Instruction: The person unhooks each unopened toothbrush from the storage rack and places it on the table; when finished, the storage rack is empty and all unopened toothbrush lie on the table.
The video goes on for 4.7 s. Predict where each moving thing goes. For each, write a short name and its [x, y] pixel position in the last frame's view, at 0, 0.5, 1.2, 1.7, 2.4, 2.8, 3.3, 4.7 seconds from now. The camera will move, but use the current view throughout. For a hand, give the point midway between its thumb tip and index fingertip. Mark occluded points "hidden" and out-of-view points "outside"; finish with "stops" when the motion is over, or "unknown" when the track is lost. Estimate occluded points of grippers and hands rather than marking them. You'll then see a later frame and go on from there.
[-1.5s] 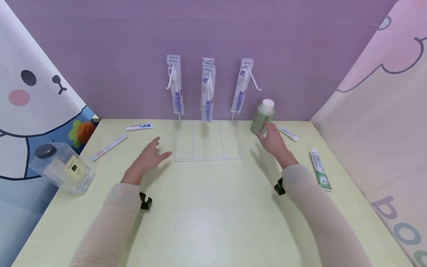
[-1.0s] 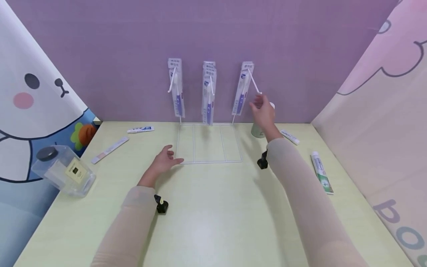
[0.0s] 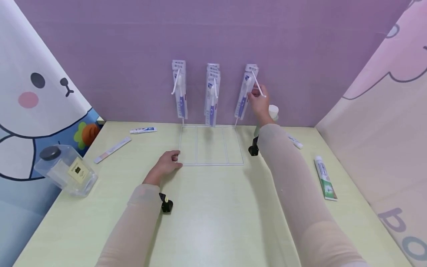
packaged purple toothbrush: [246, 92] [251, 96] [265, 138] [258, 163] [256, 169] [252, 171] stops
right hand: [250, 89] [257, 89] [270, 123] [261, 149] [258, 157] [257, 142] [252, 103] [248, 90]

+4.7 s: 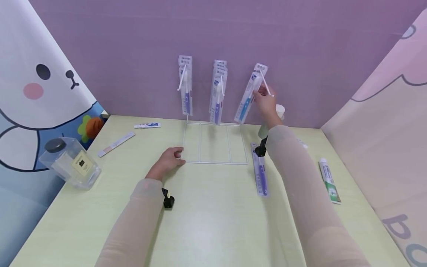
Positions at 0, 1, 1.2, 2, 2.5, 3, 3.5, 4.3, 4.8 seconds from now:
packaged blue toothbrush: [251, 93] [277, 153] [275, 167] [273, 170] stops
packaged purple toothbrush: [218, 96] [218, 96] [218, 96] [218, 96] [218, 96] [218, 96] [218, 97] [231, 116] [243, 148]
right hand: [255, 89] [278, 138] [276, 151] [274, 156] [257, 132] [231, 105] [222, 94] [236, 104] [248, 130]

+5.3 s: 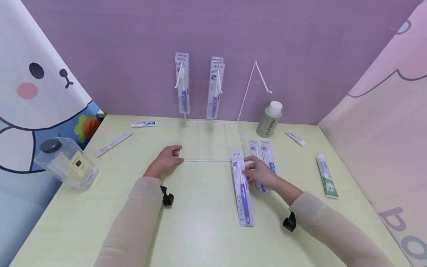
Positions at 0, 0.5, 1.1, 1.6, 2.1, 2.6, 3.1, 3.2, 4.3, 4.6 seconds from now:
packaged purple toothbrush: [242, 188] [243, 197] stops
packaged purple toothbrush: [215, 90] [215, 90] [215, 90] [215, 90] [215, 91] [219, 95] [231, 114] [231, 124] [225, 196] [225, 198]
right hand: [242, 166] [243, 176] [239, 156] [221, 100] [218, 87] [220, 85] [235, 99] [235, 107] [226, 172] [227, 175]

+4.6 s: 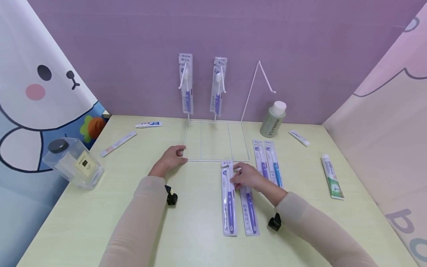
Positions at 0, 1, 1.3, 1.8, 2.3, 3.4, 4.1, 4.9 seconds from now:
packaged purple toothbrush: [218, 88] [218, 88] [218, 88] [217, 91] [213, 92] [215, 167] [212, 193] [213, 200]
right hand: [231, 175] [225, 114] [223, 92] [219, 83] [219, 81] [220, 145] [215, 170] [220, 158]

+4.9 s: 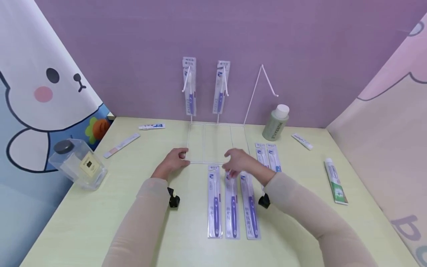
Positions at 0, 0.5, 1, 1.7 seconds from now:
right hand: [222, 161] [222, 113] [227, 86] [221, 83]

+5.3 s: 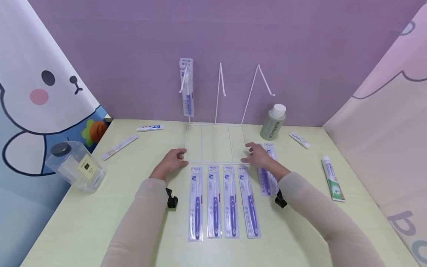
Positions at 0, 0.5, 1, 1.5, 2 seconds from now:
left hand: [185, 156] [185, 156] [185, 131] [181, 98] [181, 86]

